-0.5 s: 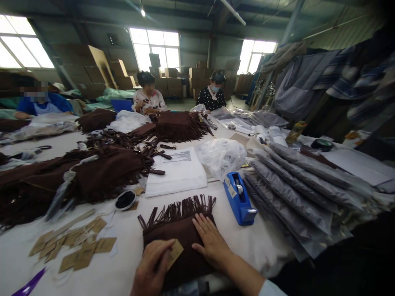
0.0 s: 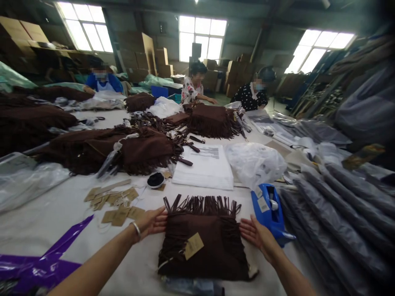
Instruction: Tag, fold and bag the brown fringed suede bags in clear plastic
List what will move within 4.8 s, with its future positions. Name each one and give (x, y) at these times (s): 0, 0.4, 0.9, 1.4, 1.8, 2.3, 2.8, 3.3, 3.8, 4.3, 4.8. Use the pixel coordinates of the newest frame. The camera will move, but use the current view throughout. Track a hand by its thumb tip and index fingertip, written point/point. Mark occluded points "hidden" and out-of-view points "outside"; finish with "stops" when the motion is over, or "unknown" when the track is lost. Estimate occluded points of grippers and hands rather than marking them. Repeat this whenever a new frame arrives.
brown fringed suede bag: (202, 243) (202, 217) (207, 209) (203, 245) (199, 244) (228, 240) (223, 252) (215, 235) hidden hidden hidden
right hand: (248, 214)/(241, 220) (220, 200)/(216, 212) (218, 219)/(208, 220) (232, 212)/(222, 207) (200, 249)/(194, 227) (226, 214)/(218, 205) (222, 238)/(212, 226) (192, 242)/(183, 233) (201, 205)/(199, 199) (251, 201)/(245, 197) (228, 194)/(222, 191)

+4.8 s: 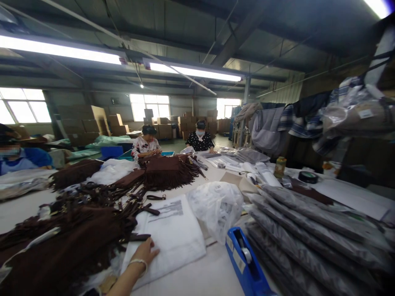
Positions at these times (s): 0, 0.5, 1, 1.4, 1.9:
clear plastic bag: (168, 236) (169, 235) (167, 235) (167, 240) (168, 246)
left hand: (155, 249)/(154, 248) (153, 248)/(153, 250) (152, 246)/(154, 250) (167, 246)/(170, 248) (165, 258)/(169, 263)
right hand: (197, 280)/(189, 278) (211, 257)/(211, 256) (200, 267)/(196, 272) (177, 257)/(179, 254) (179, 264)/(175, 266)

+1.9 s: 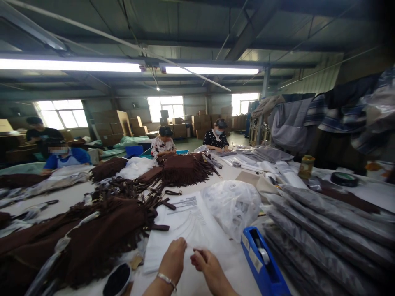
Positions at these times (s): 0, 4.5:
clear plastic bag: (185, 234) outside
left hand: (183, 245)/(186, 250) outside
right hand: (195, 251)/(192, 252) outside

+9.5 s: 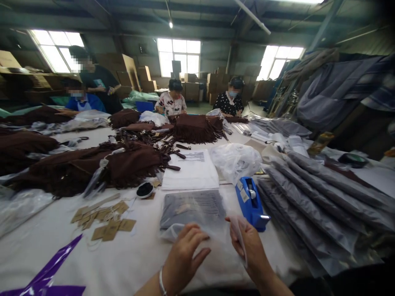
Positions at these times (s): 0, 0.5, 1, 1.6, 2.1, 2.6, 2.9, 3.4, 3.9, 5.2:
brown fringed suede bag: (193, 212) (193, 212) (193, 212) (193, 212) (193, 212) (193, 212) (194, 231) (199, 229) stops
clear plastic bag: (193, 222) (193, 215) (195, 220) (194, 225) (195, 222) (195, 219) (193, 235) (197, 232) stops
small translucent white packet: (238, 234) (211, 219) (196, 211) (193, 209) (193, 209) (193, 209) hidden hidden hidden hidden
strip of clear tape: hidden hidden hidden hidden hidden hidden hidden hidden (269, 214) (252, 224)
left hand: (206, 249)/(209, 238) (179, 231)/(184, 228) (161, 265)/(178, 246) (161, 271)/(182, 254) unknown

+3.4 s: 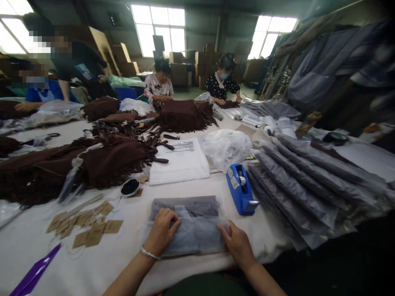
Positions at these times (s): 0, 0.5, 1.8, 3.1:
brown fringed suede bag: (186, 225) (185, 225) (184, 224) (176, 227)
strip of clear tape: hidden (258, 201) (241, 213) (164, 218)
left hand: (180, 220)/(176, 224) (182, 219)/(176, 220) (181, 217)/(177, 221) (159, 220)/(157, 226)
right hand: (220, 226)/(224, 233) (265, 201)/(260, 198) (242, 215)/(248, 196) (164, 218)/(171, 223)

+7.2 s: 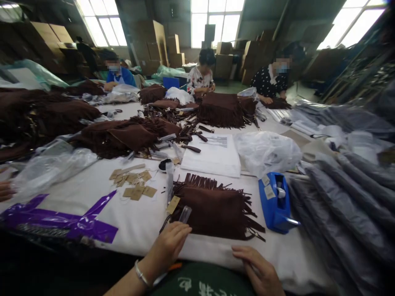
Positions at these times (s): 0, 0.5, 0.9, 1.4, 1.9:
left hand: (184, 237)/(192, 230) (176, 248)/(188, 243) (173, 210)/(173, 197) (155, 210)/(155, 208) (153, 212)/(154, 212)
right hand: (244, 259)/(234, 253) (210, 219)/(207, 204) (209, 219)/(207, 204) (179, 223)/(172, 208) (173, 216)/(170, 216)

